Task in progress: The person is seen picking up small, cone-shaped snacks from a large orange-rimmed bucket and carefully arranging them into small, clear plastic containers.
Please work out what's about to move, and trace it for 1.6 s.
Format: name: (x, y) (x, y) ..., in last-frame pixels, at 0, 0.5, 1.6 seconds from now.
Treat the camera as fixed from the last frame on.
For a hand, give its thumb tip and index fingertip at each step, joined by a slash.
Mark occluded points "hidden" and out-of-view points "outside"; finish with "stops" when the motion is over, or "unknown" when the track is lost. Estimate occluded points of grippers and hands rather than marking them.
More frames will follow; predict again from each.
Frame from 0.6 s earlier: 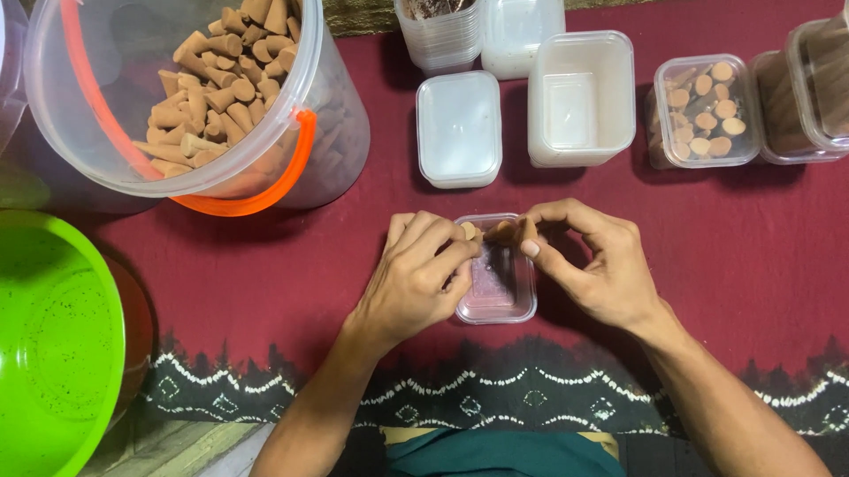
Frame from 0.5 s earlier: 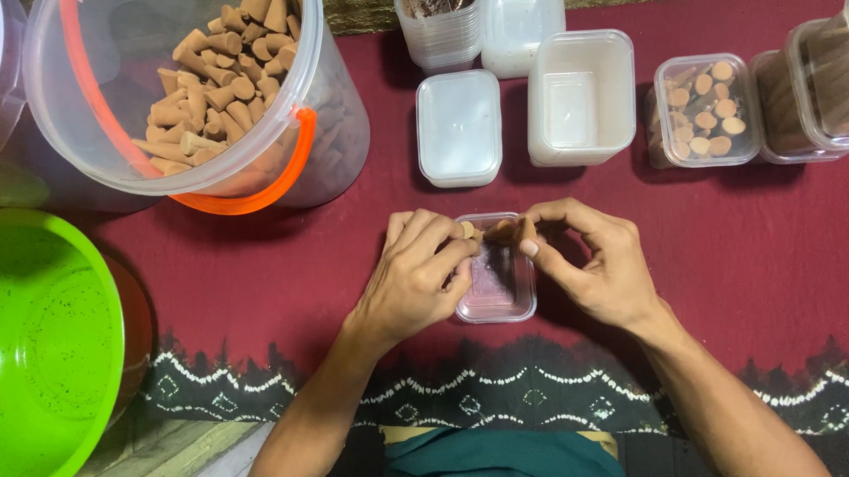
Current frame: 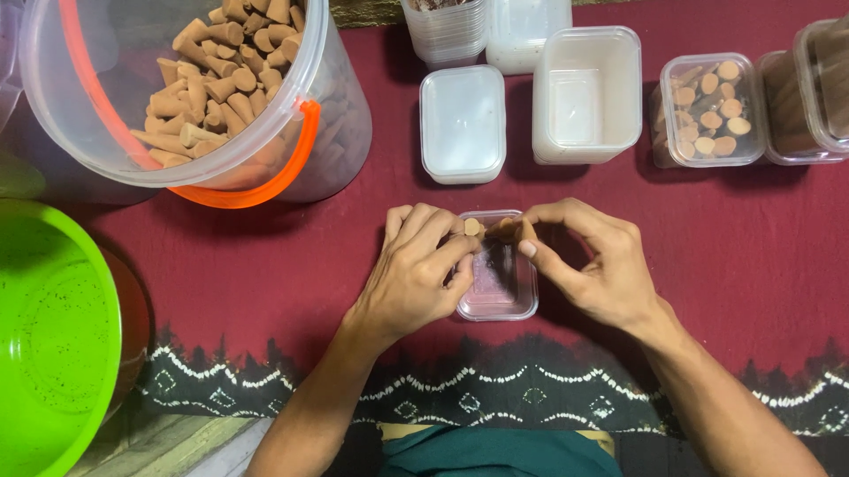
brown cone snack: (527, 231) (507, 259) (500, 243)
left hand: (466, 254)/(473, 252) (469, 254)/(470, 249) (462, 262)/(458, 261)
right hand: (524, 240)/(521, 224) (502, 262)/(510, 249) (511, 254)/(511, 252)

